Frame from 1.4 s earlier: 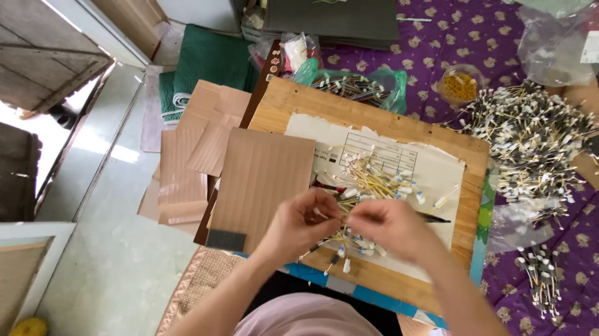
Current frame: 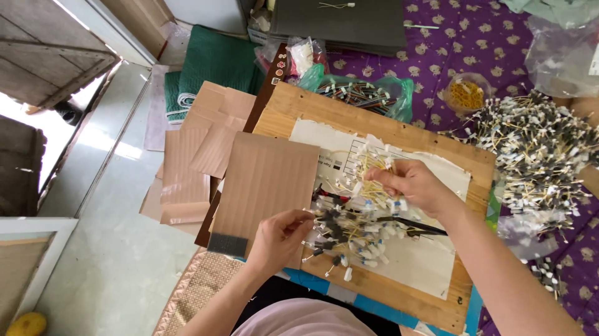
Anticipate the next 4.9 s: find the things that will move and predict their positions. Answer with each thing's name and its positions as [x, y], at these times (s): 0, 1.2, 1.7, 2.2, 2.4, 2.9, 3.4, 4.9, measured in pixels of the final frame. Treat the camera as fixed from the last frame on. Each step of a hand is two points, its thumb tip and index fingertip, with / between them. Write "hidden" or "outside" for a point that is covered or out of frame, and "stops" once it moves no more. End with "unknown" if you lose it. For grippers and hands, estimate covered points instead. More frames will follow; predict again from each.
bunch of yellow wires with white connectors: [376, 177] [401, 167] [507, 187] [364, 197] [359, 191] [365, 198] [369, 195] [367, 201]
small dark foam strip: hidden hidden hidden hidden hidden hidden [290, 229] [331, 203]
left hand: [311, 225]/[315, 219] [368, 202]/[366, 195] [325, 192]/[326, 194] [319, 187]/[318, 185] [314, 190]/[314, 190] [238, 250]/[248, 239] [283, 244]/[281, 232] [335, 200]/[323, 206]
right hand: [372, 174]/[366, 181] [388, 159]/[382, 164] [509, 153]/[510, 131] [353, 200]/[340, 198] [344, 195]/[343, 192] [342, 201]/[342, 193] [344, 207]/[346, 195] [341, 201]/[345, 191]

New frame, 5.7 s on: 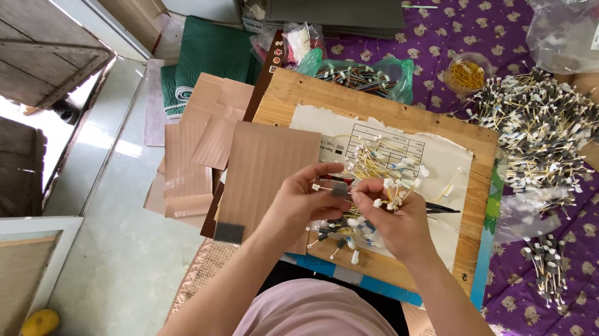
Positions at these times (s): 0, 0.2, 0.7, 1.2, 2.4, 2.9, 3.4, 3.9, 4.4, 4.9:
bunch of yellow wires with white connectors: [394, 196] [389, 195] [421, 190] [362, 174] [360, 173] [364, 172] [364, 172] [364, 175] [363, 174] [374, 177]
small dark foam strip: hidden hidden hidden hidden hidden [310, 189] [335, 185] [336, 188] [337, 186] [340, 184]
left hand: [343, 196]/[341, 167] [318, 168]/[333, 156] [337, 201]/[330, 177] [339, 177]/[333, 164] [246, 241]/[238, 240] [306, 202]/[300, 194] [331, 192]/[326, 194] [336, 190]/[328, 199] [335, 185]/[326, 194] [333, 191]/[341, 212]
right hand: [351, 194]/[355, 187] [356, 199]/[357, 195] [418, 156]/[398, 160] [344, 177]/[344, 181] [344, 191]/[347, 184] [346, 189]/[347, 177] [346, 187]/[346, 177] [347, 188]/[348, 179] [346, 189]/[347, 179] [353, 182]/[353, 180]

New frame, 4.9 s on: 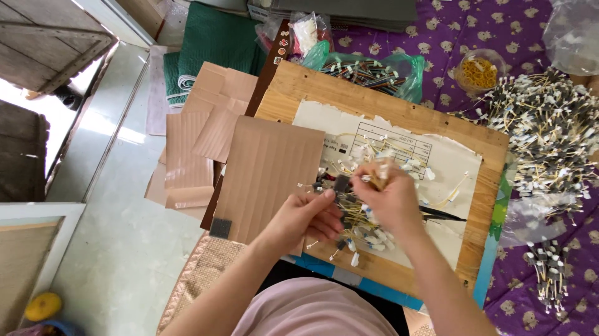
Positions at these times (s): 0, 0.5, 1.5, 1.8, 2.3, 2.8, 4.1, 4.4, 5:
bunch of yellow wires with white connectors: [377, 178] [388, 188] [426, 193] [372, 185] [365, 174] [378, 167] [360, 177] [366, 173] [368, 174]
left hand: [334, 191]/[341, 213] [353, 202]/[350, 169] [344, 203]/[339, 193] [365, 198]/[356, 184] [320, 173]/[317, 171] [333, 171]/[329, 165] [219, 234]/[232, 221] [233, 254]/[212, 258] [331, 194]/[324, 188]
right hand: [355, 183]/[355, 181] [355, 196]/[355, 192] [421, 161]/[400, 161] [349, 192]/[347, 202] [336, 179]/[339, 182] [348, 166]/[350, 174] [343, 182]/[349, 182] [345, 180]/[349, 178] [345, 186]/[348, 180]

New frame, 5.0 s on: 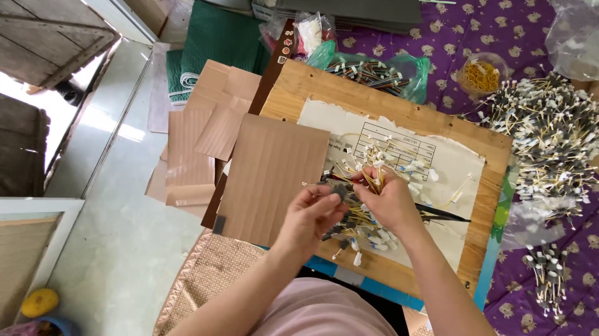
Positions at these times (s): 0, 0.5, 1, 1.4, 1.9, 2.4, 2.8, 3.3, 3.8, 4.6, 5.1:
bunch of yellow wires with white connectors: [373, 179] [374, 182] [391, 186] [395, 197] [391, 194] [442, 186] [428, 183] [418, 182] [382, 184] stops
small dark foam strip: [219, 224] [219, 224] [219, 224] [219, 224] [219, 224] [219, 224] hidden hidden hidden [344, 189] [347, 191]
left hand: [337, 198]/[330, 192] [341, 186]/[335, 190] [331, 178]/[355, 195] [353, 207]/[352, 180] [346, 205]/[341, 156] [340, 204]/[334, 193] [233, 219]/[243, 199] [222, 228]/[230, 223] [227, 244]/[214, 242] [338, 197]/[336, 194] [345, 181]/[341, 190]
right hand: [351, 191]/[354, 184] [354, 188]/[355, 181] [358, 186]/[361, 186] [360, 198]/[364, 196] [356, 202]/[359, 200] [442, 156]/[427, 151] [412, 159]/[406, 149] [397, 164]/[389, 156] [366, 184]/[361, 178] [353, 191]/[352, 181] [355, 191]/[357, 181]

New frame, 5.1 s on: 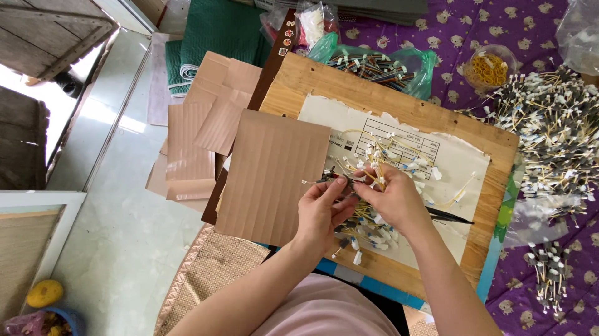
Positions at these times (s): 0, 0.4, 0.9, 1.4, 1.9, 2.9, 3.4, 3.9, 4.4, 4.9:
bunch of yellow wires with white connectors: [377, 178] [386, 183] [394, 192] [386, 191] [399, 199] [454, 184] [428, 179] [409, 181] [400, 182] [382, 171]
brown backing sheet with dark foam: [274, 177] [274, 177] [274, 177] [274, 177] [274, 177] [269, 181] [246, 171] [183, 227] [254, 205] [250, 197]
small dark foam strip: [346, 186] [343, 172] [344, 186] [348, 195] hidden hidden hidden hidden hidden hidden
left hand: [344, 176]/[340, 185] [306, 156]/[342, 177] [343, 193]/[335, 156] [343, 199]/[335, 150] [343, 195]/[328, 153] [318, 133]/[307, 128] [261, 129]/[257, 116] [138, 181]/[164, 169] [296, 158]/[303, 138] [299, 167]/[298, 154]
right hand: [354, 187]/[356, 176] [351, 186]/[355, 185] [355, 194]/[357, 191] [357, 201]/[361, 198] [379, 179]/[362, 182] [439, 181]/[443, 158] [425, 174]/[423, 163] [400, 180]/[393, 198] [389, 188]/[393, 188] [370, 170]/[366, 169]

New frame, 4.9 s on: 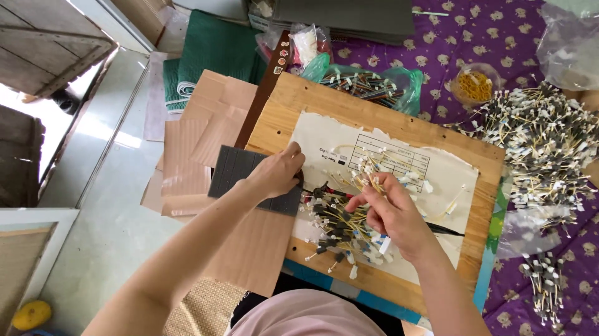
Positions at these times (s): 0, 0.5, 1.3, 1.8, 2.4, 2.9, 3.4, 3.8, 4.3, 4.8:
bunch of yellow wires with white connectors: [377, 189] [363, 189] [355, 192] [355, 196] [358, 196] [359, 199] [378, 193] [386, 206] [380, 206] [381, 210]
small dark foam strip: hidden hidden hidden hidden [337, 202] [338, 201] [340, 197] [350, 208] stops
left hand: [296, 184]/[295, 171] [295, 193]/[289, 184] [295, 188]/[307, 172] [304, 184]/[303, 174] [333, 210]/[330, 211] [334, 204]/[330, 209] [327, 204]/[345, 225] [323, 191]/[341, 219] [348, 218]/[357, 198] [324, 181]/[346, 181]
right hand: [366, 188]/[362, 186] [343, 189]/[348, 188] [346, 194]/[354, 193] [344, 203]/[350, 195] [344, 202]/[346, 194] [344, 202]/[347, 194] [350, 197]/[355, 191] [366, 207]/[371, 200] [361, 214]/[366, 209] [359, 220]/[365, 213]

